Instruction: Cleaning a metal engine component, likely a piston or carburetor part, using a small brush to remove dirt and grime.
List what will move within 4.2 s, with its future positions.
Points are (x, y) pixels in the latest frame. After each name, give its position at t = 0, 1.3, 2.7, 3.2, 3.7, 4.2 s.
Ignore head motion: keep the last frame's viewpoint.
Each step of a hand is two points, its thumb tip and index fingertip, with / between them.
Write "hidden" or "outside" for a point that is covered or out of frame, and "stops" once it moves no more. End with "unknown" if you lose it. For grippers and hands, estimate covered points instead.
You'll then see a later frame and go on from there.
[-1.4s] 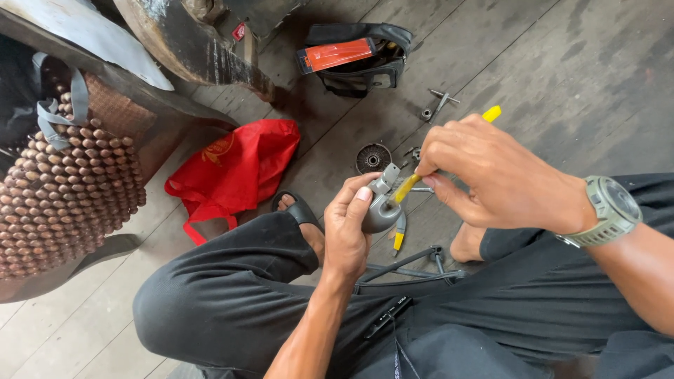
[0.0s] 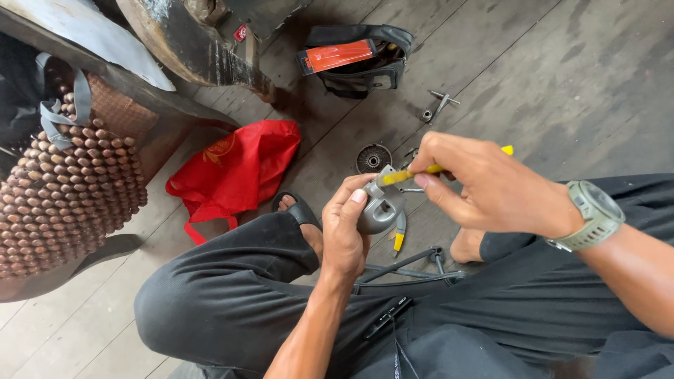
small yellow brush: (447, 166) (453, 163) (452, 153) (459, 147) (454, 151) (461, 142)
left hand: (363, 191)/(378, 179) (359, 195)/(380, 183) (358, 180)/(381, 181) (352, 180)/(380, 171) (358, 181)/(385, 172) (360, 184)/(385, 175)
right hand: (421, 178)/(421, 176) (422, 179)/(426, 177) (423, 171)/(428, 174) (430, 166)/(427, 165) (424, 171)/(424, 171) (433, 166)/(434, 168)

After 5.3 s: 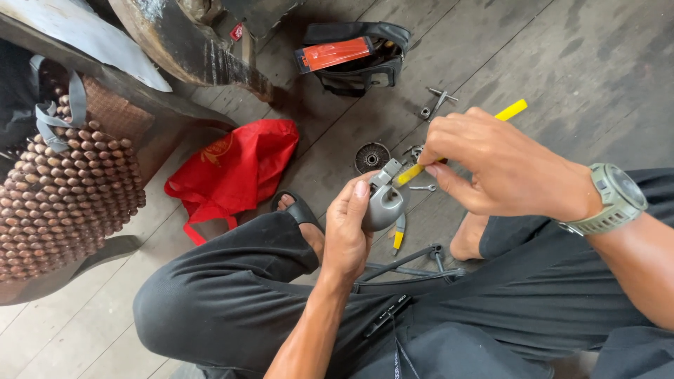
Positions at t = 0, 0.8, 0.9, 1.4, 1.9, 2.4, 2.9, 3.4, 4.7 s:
gray rounded metal engine part: (383, 201) (380, 193) (381, 193) (380, 195) (378, 200) (374, 199) (375, 200) (374, 199) (360, 191)
small yellow brush: (460, 143) (472, 128) (473, 128) (460, 144) (453, 158) (450, 173) (451, 165) (449, 165) (429, 151)
left hand: (364, 184)/(384, 175) (356, 184)/(377, 168) (354, 184)/(379, 174) (351, 180)/(383, 178) (353, 180)/(381, 183) (351, 176)/(384, 182) (349, 177)/(382, 184) (347, 176)/(379, 181) (331, 181)/(368, 171)
right hand: (430, 171)/(432, 172) (438, 154)/(438, 152) (437, 152)/(438, 151) (426, 160)/(432, 161) (425, 174)/(432, 175) (423, 193)/(432, 193) (417, 180)/(430, 186) (413, 179)/(424, 184) (398, 166)/(407, 166)

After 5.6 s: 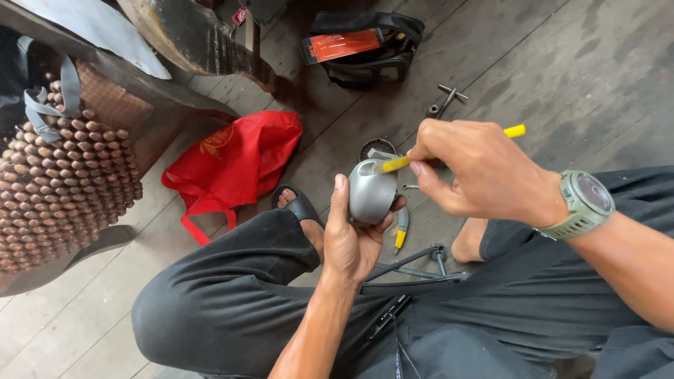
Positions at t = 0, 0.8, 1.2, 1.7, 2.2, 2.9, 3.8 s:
small yellow brush: (452, 148) (447, 167) (448, 161) (453, 153) stops
left hand: (340, 178)/(377, 175) (339, 174)/(379, 181) (339, 174)/(381, 181) (342, 177)/(380, 180) (346, 182)/(379, 182) (343, 177)/(381, 177) (342, 178)/(387, 187)
right hand: (418, 164)/(424, 165) (413, 190)/(423, 191) (411, 181)/(422, 181) (417, 171)/(428, 173) (418, 168)/(427, 169) stops

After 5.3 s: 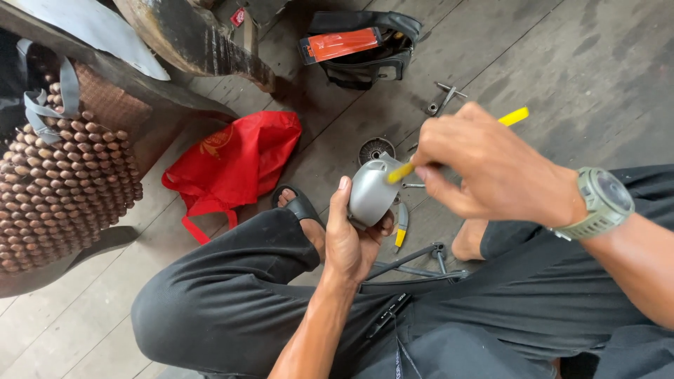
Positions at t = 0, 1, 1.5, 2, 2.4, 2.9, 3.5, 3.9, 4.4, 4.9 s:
small yellow brush: (457, 145) (465, 138) (444, 171) (461, 147) (468, 140) (450, 167) (465, 144) (463, 144) (445, 171) (439, 178)
left hand: (345, 179)/(382, 182) (348, 180)/(377, 180) (350, 178)/(373, 180) (352, 180)/(374, 178) (353, 181)/(375, 178) (355, 181)/(378, 181) (349, 182)/(367, 177) (351, 180)/(369, 175) (352, 181)/(370, 179) (349, 179)/(368, 182)
right hand: (422, 169)/(429, 172) (427, 160)/(432, 165) (409, 194)/(425, 201) (422, 169)/(435, 178) (431, 158)/(440, 171) (411, 191)/(426, 200) (420, 159)/(444, 174) (419, 159)/(441, 174) (409, 191)/(425, 203) (404, 204)/(420, 211)

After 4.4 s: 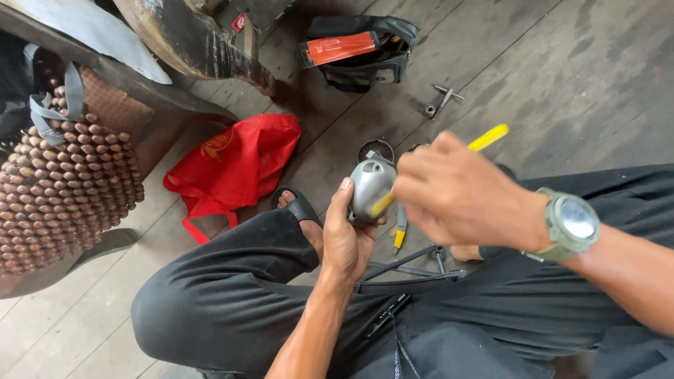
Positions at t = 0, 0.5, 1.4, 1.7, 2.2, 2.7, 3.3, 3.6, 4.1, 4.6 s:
small yellow brush: (439, 169) (434, 177) (452, 154) (433, 183) (454, 157) (454, 152) (430, 189) (439, 173) (427, 193) (434, 183)
right hand: (405, 189)/(420, 202) (400, 203)/(416, 209) (413, 168)/(426, 180) (391, 208)/(412, 213) (413, 174)/(421, 181) (413, 165)/(428, 175) (396, 210)/(411, 217) (403, 190)/(412, 199) (393, 216)/(409, 222) (393, 201)/(415, 211)

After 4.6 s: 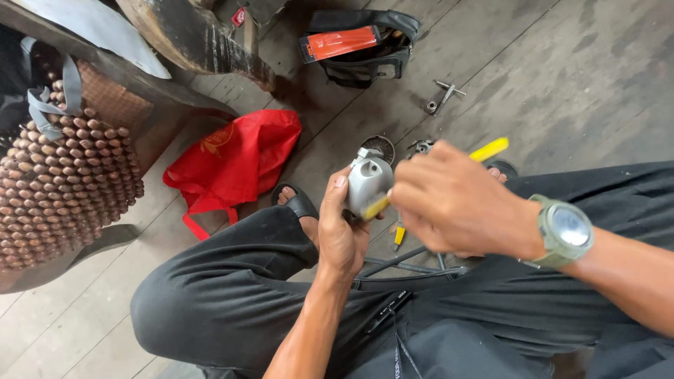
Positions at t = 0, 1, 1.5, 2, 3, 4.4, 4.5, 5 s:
small yellow brush: (435, 179) (455, 148) (447, 160) (450, 156) (447, 160) (454, 142) (441, 163) (448, 147)
left hand: (342, 180)/(359, 168) (344, 180)/(358, 167) (349, 181)/(370, 172) (355, 186)/(373, 168) (358, 185)/(372, 169) (364, 181)/(370, 166) (362, 180)/(378, 169) (352, 179)/(366, 178)
right hand: (394, 197)/(416, 208) (413, 159)/(427, 170) (404, 178)/(420, 185) (411, 175)/(428, 184) (410, 188)/(424, 191) (419, 169)/(430, 173) (409, 193)/(421, 196) (416, 174)/(428, 180)

